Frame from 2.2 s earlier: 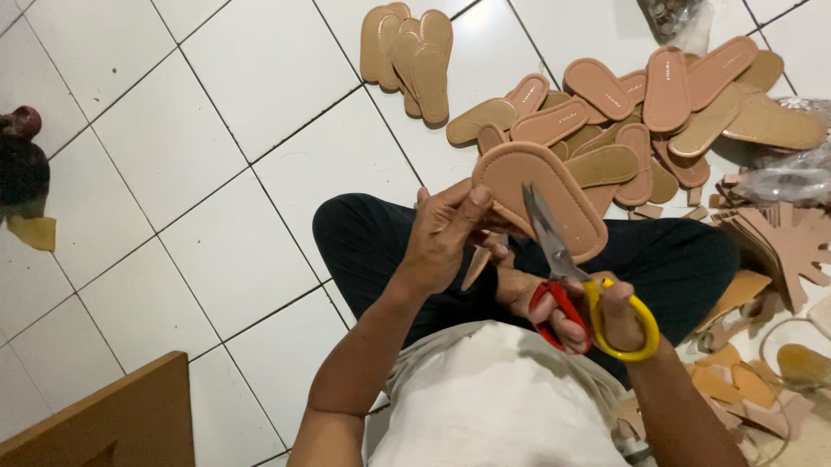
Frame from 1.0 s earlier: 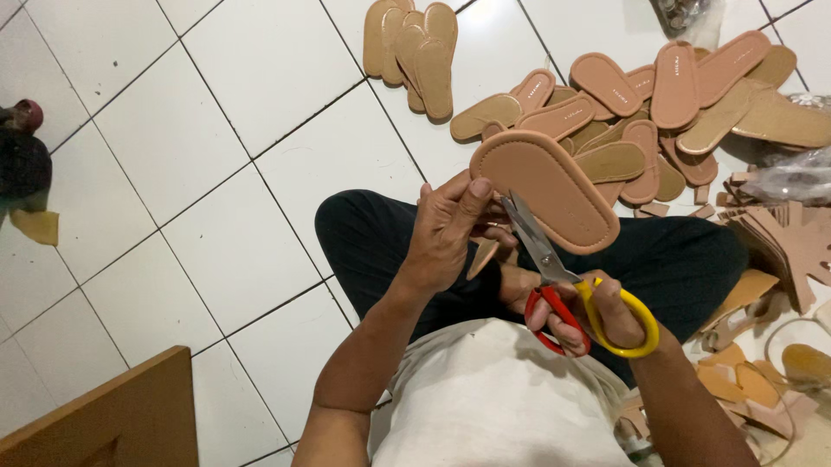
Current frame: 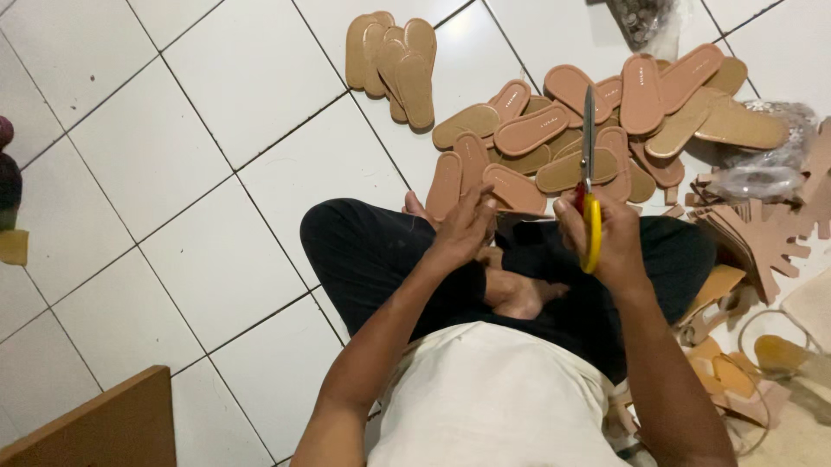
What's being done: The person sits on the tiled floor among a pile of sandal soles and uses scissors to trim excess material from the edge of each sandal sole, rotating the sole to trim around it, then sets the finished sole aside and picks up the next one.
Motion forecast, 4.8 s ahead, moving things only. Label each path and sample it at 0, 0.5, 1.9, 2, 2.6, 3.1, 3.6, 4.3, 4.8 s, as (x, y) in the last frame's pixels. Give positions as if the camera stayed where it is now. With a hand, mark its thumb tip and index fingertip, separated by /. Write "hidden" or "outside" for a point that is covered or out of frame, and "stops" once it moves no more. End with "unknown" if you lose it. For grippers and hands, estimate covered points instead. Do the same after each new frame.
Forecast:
red and yellow scissors: (587, 188) (592, 216) (604, 228) (581, 259) (574, 244) (574, 218) (515, 248) (621, 156) (607, 183)
pink sandal sole: (514, 189) (566, 195) (566, 195) (566, 195) (566, 195) (566, 195) (566, 195) hidden hidden
tan sandal sole: hidden (520, 183) (511, 181) (502, 174) (530, 185) (514, 194) (409, 87) stops
pink sandal sole: hidden (458, 218) (492, 217) (492, 217) (470, 250) (470, 254) (462, 236) outside outside
pink sandal sole: hidden hidden hidden hidden hidden hidden hidden (540, 185) (515, 188)
left hand: (496, 202)/(496, 182) (516, 193)/(513, 156) (492, 179)/(496, 189) (491, 177)/(495, 188) (489, 189)/(500, 198) (473, 202)/(484, 209) (431, 175)/(442, 177) (495, 232)/(501, 190) (465, 195)/(491, 205)
right hand: (560, 206)/(563, 214) (567, 224)/(568, 226) (607, 247)/(564, 237) (618, 271)/(562, 278) (625, 258)/(558, 292) (544, 233)/(548, 218) (491, 246)/(494, 206) (564, 193)/(578, 181) (548, 203)/(565, 186)

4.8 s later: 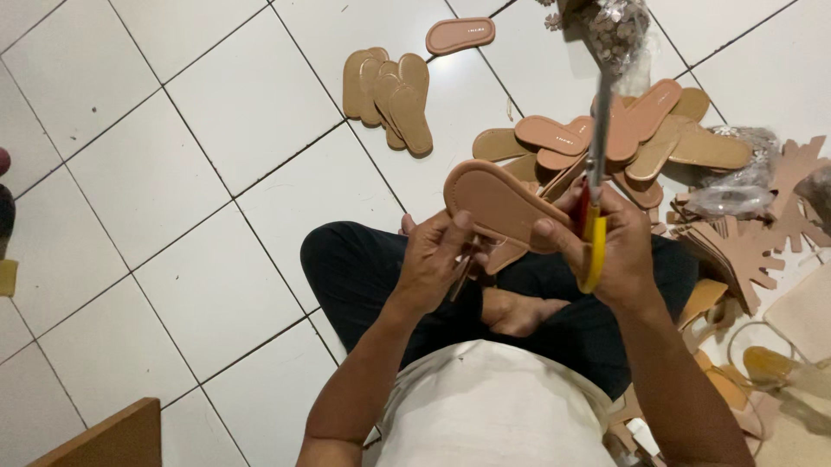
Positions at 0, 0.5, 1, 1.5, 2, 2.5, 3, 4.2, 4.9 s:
red and yellow scissors: (595, 201) (567, 291) (550, 297) (536, 287) (537, 278) (554, 282) (536, 290) (613, 214) (551, 308)
pink sandal sole: (509, 208) (492, 192) (500, 201) (496, 188) (496, 188) (497, 192) (518, 222) (516, 218) (510, 223)
left hand: (461, 215)/(487, 225) (428, 190)/(460, 198) (435, 195)/(466, 203) (445, 198)/(464, 191) (449, 207)/(467, 193) (432, 200)/(465, 196) (452, 211)/(479, 232) (483, 243)/(493, 238) (454, 213)/(477, 233)
right hand: (541, 221)/(556, 205) (620, 300)/(557, 329) (613, 307)/(544, 354) (599, 295)/(525, 347) (604, 301)/(516, 333) (612, 282)/(545, 341) (598, 284)/(545, 360) (578, 245)/(563, 244) (615, 316)/(546, 358)

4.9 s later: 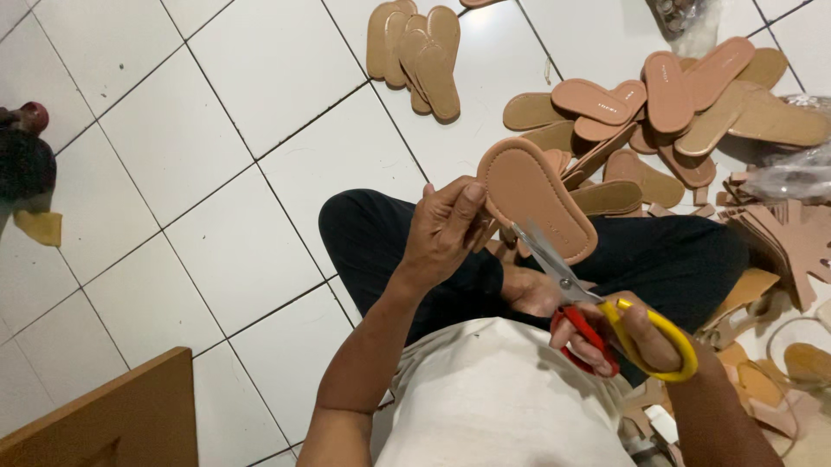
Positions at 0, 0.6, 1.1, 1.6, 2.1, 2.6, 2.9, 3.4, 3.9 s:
red and yellow scissors: (574, 291) (556, 291) (549, 285) (545, 280) (577, 295) (574, 295) (612, 295) (633, 200) (660, 218)
pink sandal sole: (536, 200) (537, 206) (532, 192) (530, 190) (520, 187) (525, 194) (517, 191) (531, 189) (551, 204)
left hand: (477, 187)/(500, 208) (480, 191)/(503, 211) (470, 182)/(496, 204) (467, 185)/(491, 210) (458, 176)/(484, 199) (463, 180)/(491, 200) (458, 177)/(484, 201) (497, 220)/(506, 223) (480, 212)/(499, 204)
right hand: (643, 303)/(564, 340) (615, 312)/(551, 335) (608, 301)/(538, 332) (610, 295)/(536, 334) (644, 308)/(569, 350) (642, 303)/(572, 354) (634, 310)/(585, 327) (599, 230)/(584, 236) (618, 253)/(600, 257)

